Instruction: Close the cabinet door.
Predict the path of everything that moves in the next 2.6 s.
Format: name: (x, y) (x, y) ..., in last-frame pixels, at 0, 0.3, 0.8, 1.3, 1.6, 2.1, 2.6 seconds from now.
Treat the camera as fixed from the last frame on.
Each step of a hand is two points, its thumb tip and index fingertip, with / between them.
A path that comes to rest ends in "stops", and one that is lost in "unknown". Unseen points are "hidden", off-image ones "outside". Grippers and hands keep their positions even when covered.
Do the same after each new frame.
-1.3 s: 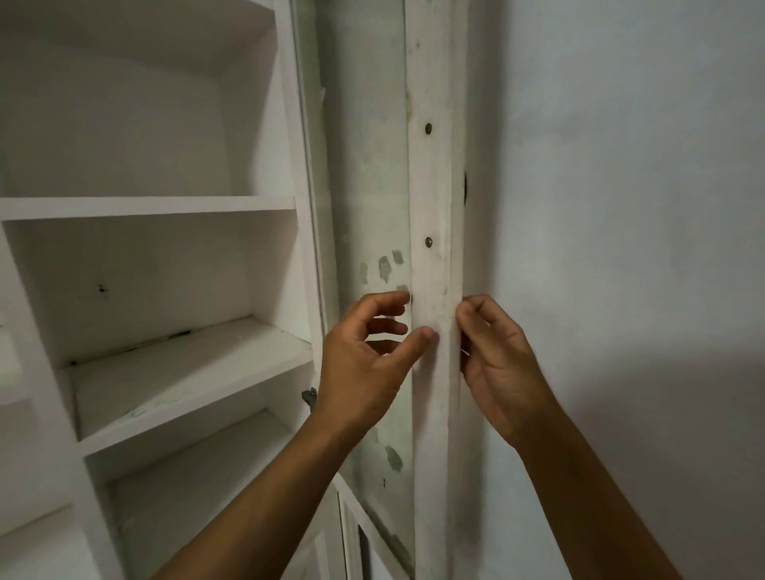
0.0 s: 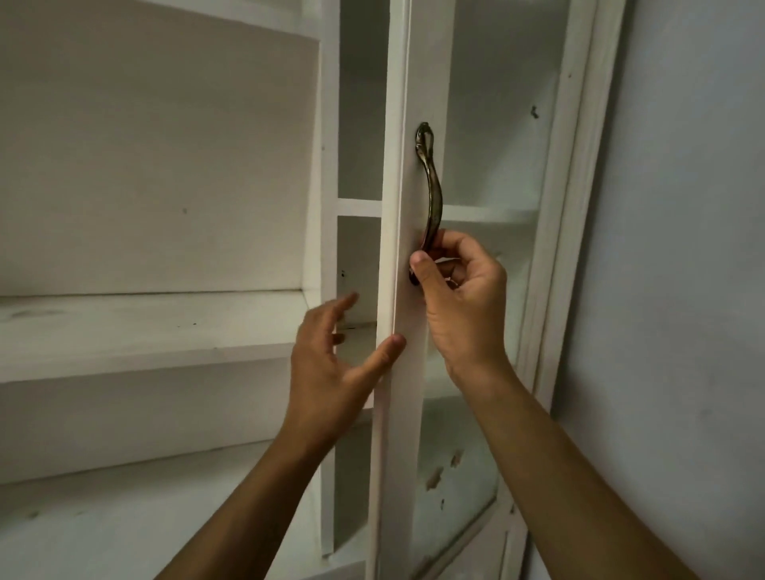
white glass-paneled cabinet door: (484, 221) (476, 242) (453, 248) (449, 249) (442, 247) (443, 245) (427, 246)
left hand: (405, 339)/(361, 289) (381, 331)/(315, 282) (357, 322)/(322, 288) (354, 320)/(323, 294) (351, 313)/(323, 296) (351, 314)/(323, 300) (326, 308)/(322, 296)
right hand: (417, 253)/(423, 238) (386, 248)/(394, 237) (362, 242)/(369, 234) (357, 239)/(366, 230) (349, 237)/(358, 228) (348, 246)/(360, 229) (363, 296)/(368, 277)

